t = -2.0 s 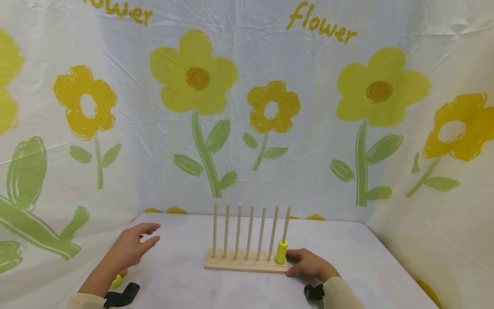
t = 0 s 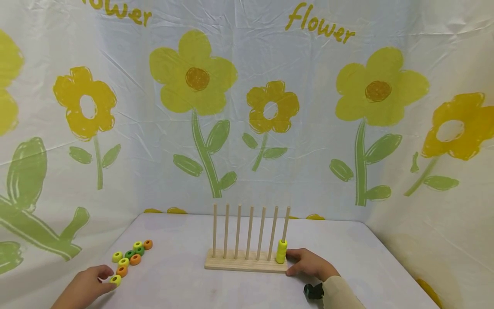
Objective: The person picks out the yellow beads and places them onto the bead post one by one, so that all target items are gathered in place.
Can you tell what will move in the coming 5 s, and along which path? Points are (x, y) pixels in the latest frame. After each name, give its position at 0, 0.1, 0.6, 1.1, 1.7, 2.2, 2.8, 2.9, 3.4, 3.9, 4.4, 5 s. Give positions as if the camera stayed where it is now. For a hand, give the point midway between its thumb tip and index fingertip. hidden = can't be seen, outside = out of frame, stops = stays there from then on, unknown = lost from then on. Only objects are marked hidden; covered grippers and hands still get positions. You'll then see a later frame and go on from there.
yellow bead: (116, 280) (116, 280) (116, 280) (119, 278) (137, 266) (157, 256) (184, 246) (187, 245) (201, 241) (215, 236) (230, 231) (247, 223)
left hand: (114, 288) (114, 290) (117, 289) (122, 283) (141, 267) (159, 258) (187, 249) (191, 248) (205, 241) (219, 237) (233, 233) (251, 225)

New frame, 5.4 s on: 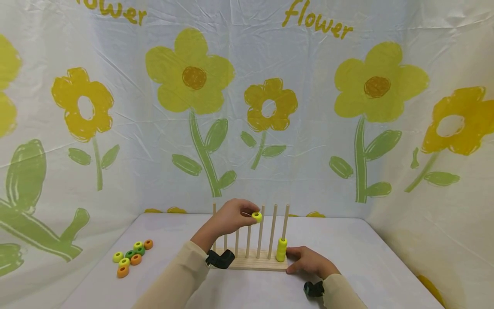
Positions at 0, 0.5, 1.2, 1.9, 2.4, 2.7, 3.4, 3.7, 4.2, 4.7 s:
yellow bead: (257, 216) (267, 209) (280, 202) (287, 203) (288, 204) (288, 208) (283, 237) stops
left hand: (260, 217) (271, 209) (285, 203) (291, 202) (292, 205) (291, 208) (285, 203) (276, 200) (261, 196) (239, 196)

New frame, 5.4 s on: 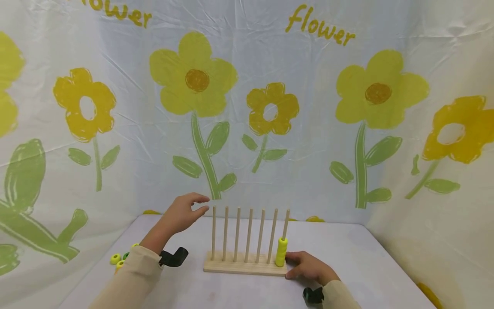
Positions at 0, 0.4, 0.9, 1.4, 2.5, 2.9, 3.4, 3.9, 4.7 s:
left hand: (209, 206) (189, 208) (172, 213) (156, 220) (133, 242) (128, 252) (123, 262) stops

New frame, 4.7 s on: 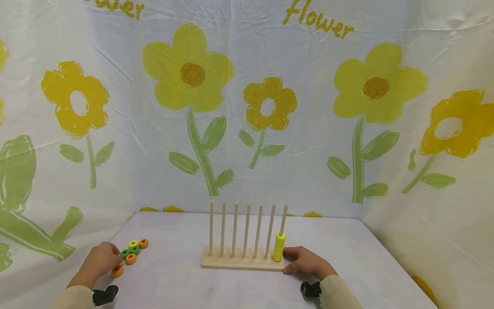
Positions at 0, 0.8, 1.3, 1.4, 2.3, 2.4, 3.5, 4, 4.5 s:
yellow bead: hidden (135, 246) (143, 241) (146, 238) (166, 230) (169, 229) (198, 218) (211, 212) (226, 208)
left hand: (118, 262) (134, 247) (146, 241) (148, 239) (169, 232) (172, 231) (199, 218) (213, 213) (227, 209)

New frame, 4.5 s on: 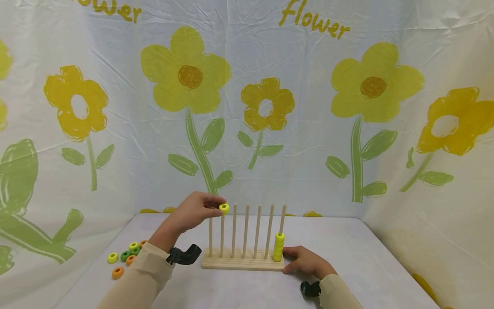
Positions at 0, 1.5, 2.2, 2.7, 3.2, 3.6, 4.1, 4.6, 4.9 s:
yellow bead: (224, 208) (267, 200) (281, 201) (284, 201) (285, 203) (281, 232) stops
left hand: (225, 209) (270, 201) (283, 201) (287, 202) (288, 204) (287, 205) (285, 202) (274, 198) (265, 197)

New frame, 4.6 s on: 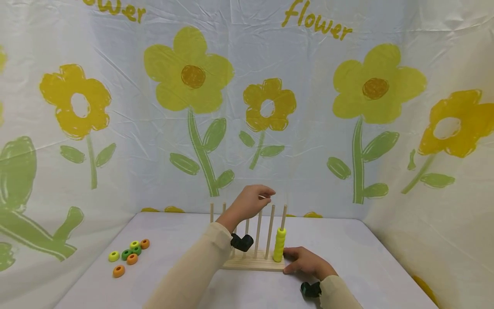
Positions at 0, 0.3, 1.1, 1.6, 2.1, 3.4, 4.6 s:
left hand: (275, 198) (266, 197) (231, 195) (214, 199) (192, 204) (145, 229) (122, 249)

